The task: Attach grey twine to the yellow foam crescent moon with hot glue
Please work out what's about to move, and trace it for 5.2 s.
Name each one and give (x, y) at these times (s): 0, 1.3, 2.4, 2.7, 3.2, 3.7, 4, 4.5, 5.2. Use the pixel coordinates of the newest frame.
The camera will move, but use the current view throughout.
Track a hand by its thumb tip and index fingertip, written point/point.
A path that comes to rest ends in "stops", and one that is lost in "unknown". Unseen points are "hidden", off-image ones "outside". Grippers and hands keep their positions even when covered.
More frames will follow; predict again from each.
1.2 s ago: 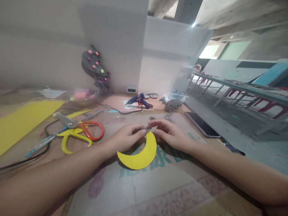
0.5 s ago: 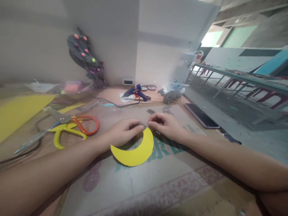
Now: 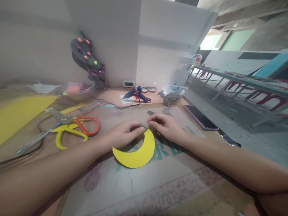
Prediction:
yellow foam crescent moon: (142, 157) (154, 114) (153, 105) (157, 106) (157, 105) (157, 115) (160, 114) (159, 114) (149, 109)
blue hot glue gun: (136, 94) (136, 94) (136, 94) (136, 94) (136, 94) (136, 94) (136, 94) (135, 93) (164, 82)
short piece of grey twine: (147, 127) (141, 122) (138, 118) (139, 121) (139, 118) (135, 117) (136, 117) (136, 117) (131, 114)
left hand: (145, 129)/(141, 136) (134, 110)/(139, 120) (138, 114)/(137, 121) (140, 116)/(139, 122) (138, 116)/(139, 119) (135, 112)/(134, 118) (136, 112)/(136, 117) (135, 112)/(135, 118) (131, 109)/(131, 115)
right hand: (150, 123)/(148, 122) (161, 122)/(156, 123) (157, 117)/(160, 113) (158, 110)/(158, 113) (157, 111)/(160, 116) (166, 99)/(165, 108) (157, 107)/(156, 104) (135, 100)/(138, 96) (157, 90)/(156, 93)

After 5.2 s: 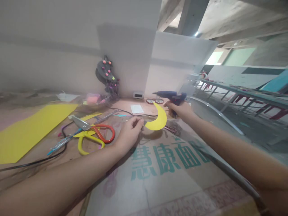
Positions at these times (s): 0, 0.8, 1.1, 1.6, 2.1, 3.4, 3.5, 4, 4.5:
blue hot glue gun: (173, 97) (171, 128) stops
right hand: (167, 103)/(165, 106) (167, 133)/(164, 135) (165, 135)/(164, 135) (166, 134)/(164, 134) (165, 135)/(165, 136) (165, 135)/(165, 135) (165, 134)/(166, 134) (165, 136)/(166, 136) (165, 135)/(164, 133)

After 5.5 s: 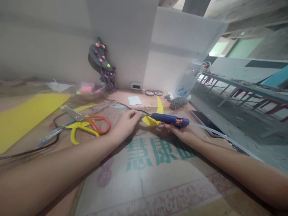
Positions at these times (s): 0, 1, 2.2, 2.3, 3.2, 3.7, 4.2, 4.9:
yellow foam crescent moon: (159, 111) (158, 112) (159, 112) (158, 112) (156, 112) (159, 120) (166, 135) (166, 132)
blue hot glue gun: (170, 120) (170, 121) (170, 121) (170, 121) (170, 120) (179, 106) (173, 99) (148, 95)
short piece of grey twine: (142, 118) (142, 118) (143, 118) (143, 118) (143, 118) (143, 119) (148, 127) (147, 125)
left hand: (142, 113)/(141, 119) (142, 113)/(141, 119) (143, 113)/(142, 119) (143, 113)/(142, 119) (143, 114)/(142, 119) (143, 113)/(142, 119) (150, 121)/(147, 126) (150, 119)/(145, 125)
right hand: (165, 125)/(164, 124) (165, 124)/(164, 123) (164, 125)/(164, 124) (164, 125)/(165, 125) (165, 123)/(166, 124) (175, 110)/(173, 117) (170, 102)/(168, 106) (149, 100)/(150, 99)

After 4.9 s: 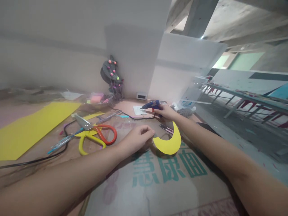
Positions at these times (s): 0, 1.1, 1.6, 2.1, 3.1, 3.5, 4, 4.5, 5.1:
yellow foam crescent moon: (173, 146) (167, 124) (169, 141) (170, 140) (168, 136) (167, 136) (170, 141) (179, 151) (187, 168)
short piece of grey twine: (153, 137) (152, 136) (159, 132) (164, 133) (165, 134) (164, 135) (166, 135) (168, 139) (170, 143)
left hand: (156, 131)/(151, 137) (152, 127)/(149, 130) (153, 133)/(155, 133) (162, 140)/(160, 136) (160, 137)/(158, 139) (154, 137)/(160, 134) (156, 138)/(157, 139) (160, 143)/(160, 144) (165, 154)/(164, 153)
right hand: (154, 111)/(154, 110) (155, 153)/(154, 156) (167, 128)/(167, 131) (170, 125)/(171, 129) (172, 128)/(172, 129) (173, 125)/(171, 125) (172, 124)/(172, 125) (175, 121)/(174, 121) (174, 121)/(172, 122)

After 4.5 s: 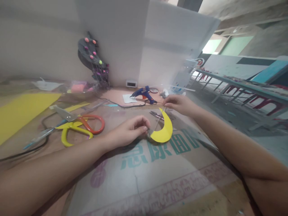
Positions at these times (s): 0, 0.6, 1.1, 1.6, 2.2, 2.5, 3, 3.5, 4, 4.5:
yellow foam crescent moon: (166, 133) (173, 146) (162, 137) (160, 136) (163, 136) (164, 142) (166, 140) stops
short piece of grey twine: (157, 123) (159, 127) (144, 125) (142, 122) (144, 123) (145, 125) (148, 120) stops
left hand: (148, 128)/(148, 128) (152, 136)/(152, 136) (143, 123)/(144, 121) (141, 119)/(142, 119) (143, 120)/(144, 120) (146, 122)/(146, 120) (146, 121)/(144, 127) (146, 120)/(143, 128) (146, 122)/(144, 127) (147, 123)/(144, 127)
right hand: (164, 105)/(163, 106) (163, 106)/(161, 107) (157, 110)/(152, 109) (151, 121)/(145, 117) (147, 125)/(149, 124) (144, 128)/(148, 128) (150, 121)/(152, 123) (150, 122)/(152, 124) (150, 123)/(151, 123) (149, 124)/(150, 123)

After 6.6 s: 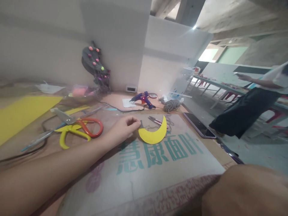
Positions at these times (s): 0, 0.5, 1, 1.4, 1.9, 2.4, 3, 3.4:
yellow foam crescent moon: (156, 137) (156, 136) (156, 138) (156, 136) (155, 135) (155, 126) (155, 131) (152, 125)
small metal thread snips: (156, 121) (156, 121) (156, 121) (154, 120) (169, 98) (166, 104) (163, 102) (153, 133)
left hand: (141, 123)/(139, 126) (141, 123)/(139, 126) (140, 124)/(138, 126) (142, 125)/(139, 126) (140, 125)/(138, 126) (138, 120)/(136, 122) (142, 126)/(139, 135) (140, 127)/(136, 134)

